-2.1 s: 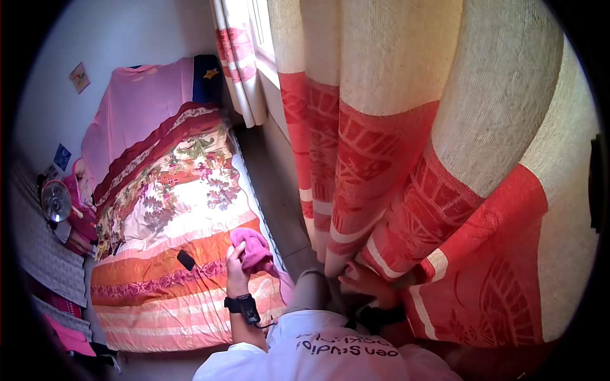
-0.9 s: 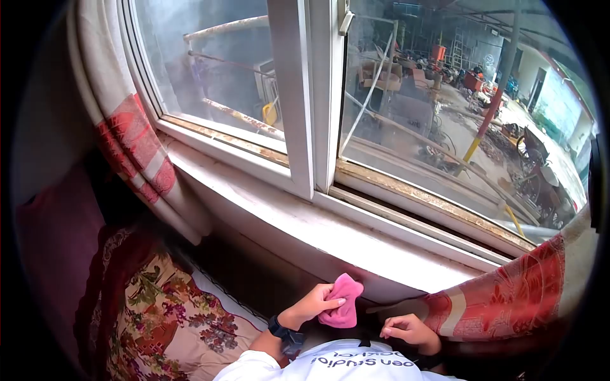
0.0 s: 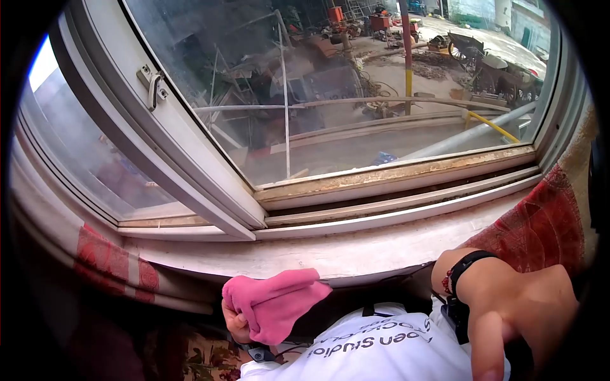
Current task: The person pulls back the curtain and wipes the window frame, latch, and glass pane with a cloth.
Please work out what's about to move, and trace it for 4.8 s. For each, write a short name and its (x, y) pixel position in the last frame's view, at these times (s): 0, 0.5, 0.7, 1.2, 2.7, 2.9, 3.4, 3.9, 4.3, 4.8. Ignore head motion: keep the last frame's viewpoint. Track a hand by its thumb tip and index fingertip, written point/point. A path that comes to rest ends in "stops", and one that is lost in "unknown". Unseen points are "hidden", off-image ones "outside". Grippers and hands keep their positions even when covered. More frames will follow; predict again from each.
pink cloth: (272, 303) (223, 273) (188, 267) (202, 267) (178, 235) (200, 230) (142, 186) (98, 123) (123, 125) (136, 137)
left hand: (254, 314)/(266, 289) (206, 275)/(226, 266) (178, 272)/(195, 270) (189, 264)/(205, 256) (185, 228)/(179, 202) (173, 221)/(174, 209) (110, 164)/(115, 156) (113, 131)/(93, 108) (140, 144)/(115, 119) (152, 156)/(126, 133)

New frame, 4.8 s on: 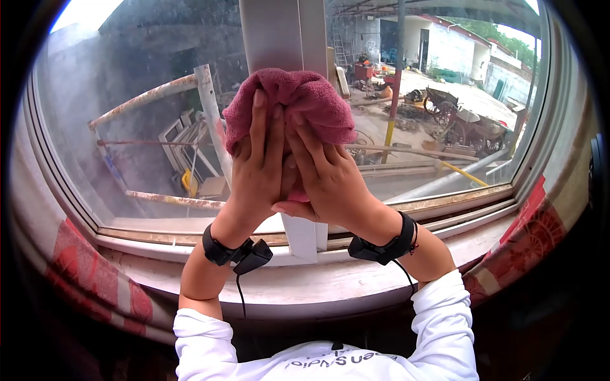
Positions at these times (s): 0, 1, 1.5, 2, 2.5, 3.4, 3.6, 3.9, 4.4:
pink cloth: (289, 114) (296, 175) (295, 155) (294, 150) (291, 143) (294, 172) (289, 126) (299, 194) (292, 181)
left hand: (290, 147)/(278, 103) (307, 217)/(284, 173) (306, 210)/(284, 159) (298, 217)/(289, 156) (298, 208)/(291, 151) (291, 226)/(298, 180) (289, 202)/(292, 137) (298, 242)/(300, 200) (288, 232)/(297, 187)
right hand: (272, 206)/(287, 129) (299, 233)/(294, 188) (303, 215)/(294, 171) (306, 211)/(293, 168) (311, 208)/(295, 161) (312, 222)/(297, 184) (305, 199)/(290, 144) (312, 240)/(300, 205) (306, 228)/(293, 192)

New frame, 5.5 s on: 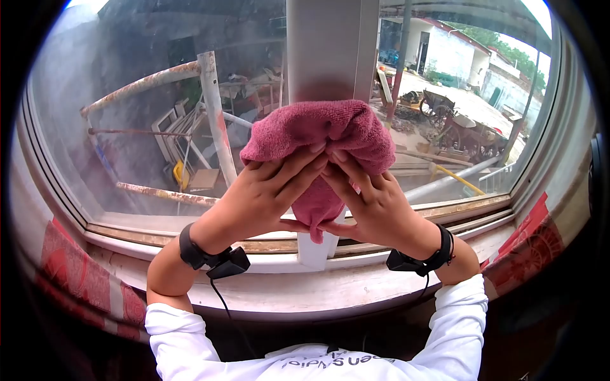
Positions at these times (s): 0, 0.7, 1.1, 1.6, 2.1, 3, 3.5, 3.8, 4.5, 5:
pink cloth: (319, 145) (322, 145) (327, 109) (323, 148) (323, 157) (314, 184) (311, 210) (314, 213) (307, 213) (292, 216)
left hand: (310, 225)/(322, 160) (316, 209)/(316, 156) (309, 180)/(314, 115) (314, 209)/(314, 156) (312, 210)/(307, 161) (298, 212)/(301, 175) (327, 228)/(334, 194) (331, 231)/(339, 198) (328, 239)/(339, 203) (320, 232)/(328, 201)
right hand: (325, 222)/(319, 169) (323, 217)/(316, 169) (334, 199)/(325, 130) (324, 226)/(324, 169) (312, 225)/(316, 167) (430, 143)/(422, 139) (384, 102)/(376, 124) (376, 114)/(369, 127) (376, 108)/(370, 115) (370, 106)/(364, 114)

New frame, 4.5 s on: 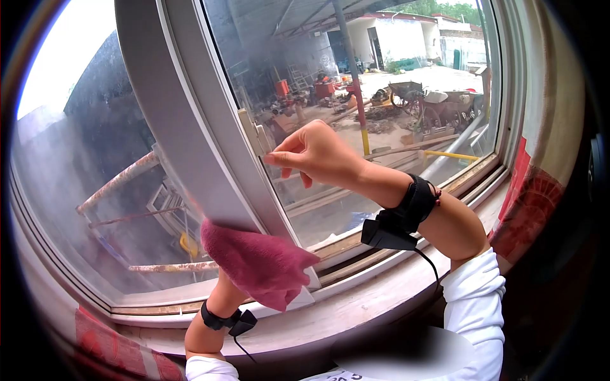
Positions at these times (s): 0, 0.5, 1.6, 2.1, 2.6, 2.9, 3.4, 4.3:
pink cloth: (258, 262) (251, 267) (253, 263) (262, 260) (264, 260) (235, 223) (251, 219) (186, 85)
left hand: (286, 278)/(283, 246) (284, 273)/(281, 245) (277, 271)/(273, 246) (283, 267)/(272, 244) (284, 271)/(269, 243) (256, 242)/(227, 204) (251, 249)/(245, 222) (184, 149)/(164, 112)
right hand: (268, 160)/(274, 164) (265, 159)/(269, 165) (266, 162)/(275, 171) (263, 160)/(276, 175) (263, 161)/(276, 160) (280, 273)/(288, 255) (276, 288)/(263, 246) (185, 213)/(187, 123)

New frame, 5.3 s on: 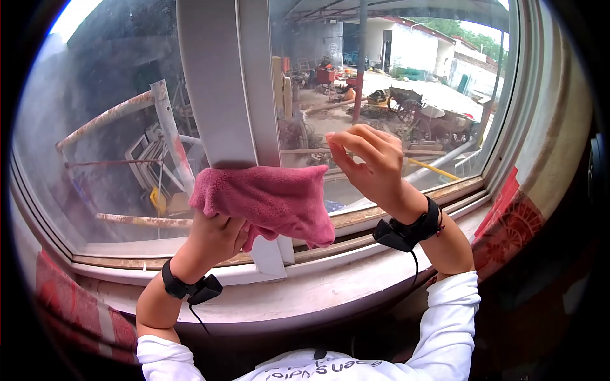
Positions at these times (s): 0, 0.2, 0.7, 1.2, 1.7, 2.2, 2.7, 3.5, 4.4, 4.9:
pink cloth: (264, 202) (255, 219) (253, 213) (255, 215) (256, 216) (254, 216) (250, 212) (223, 100) (252, 201) (257, 233)
left hand: (243, 221)/(250, 202) (247, 230)/(254, 212) (247, 223)/(255, 204) (252, 231)/(258, 207) (253, 231)/(258, 210) (255, 233)/(256, 205) (249, 225)/(256, 205) (223, 145)/(223, 106) (243, 234)/(250, 214) (255, 257)/(262, 244)
right hand: (334, 142)/(334, 137) (303, 127)/(299, 122) (298, 120)/(294, 111) (294, 107)/(298, 95) (281, 45)/(282, 44) (300, 25)/(308, 44) (277, 275)/(284, 265) (238, 232)/(225, 150) (275, 270)/(258, 232) (276, 266)/(263, 252)

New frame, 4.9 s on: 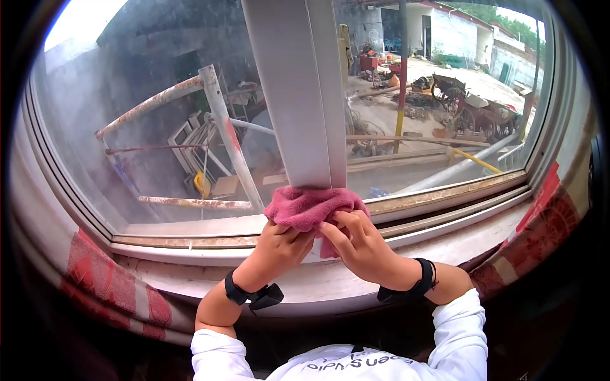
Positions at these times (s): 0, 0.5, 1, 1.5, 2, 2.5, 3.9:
pink cloth: (315, 211) (322, 258) (332, 287) (297, 300) (326, 284) (321, 279) (265, 275)
left hand: (311, 235)/(319, 222) (314, 290)/(323, 281) (330, 310)/(327, 285) (282, 292)/(291, 280) (273, 295)/(281, 282) (292, 276)/(306, 271) (229, 273)/(235, 267)
right hand: (332, 245)/(322, 229) (342, 280)/(342, 276) (338, 291)/(349, 289) (321, 307)/(315, 283) (355, 281)/(342, 279) (347, 267)/(332, 263) (277, 271)/(267, 268)

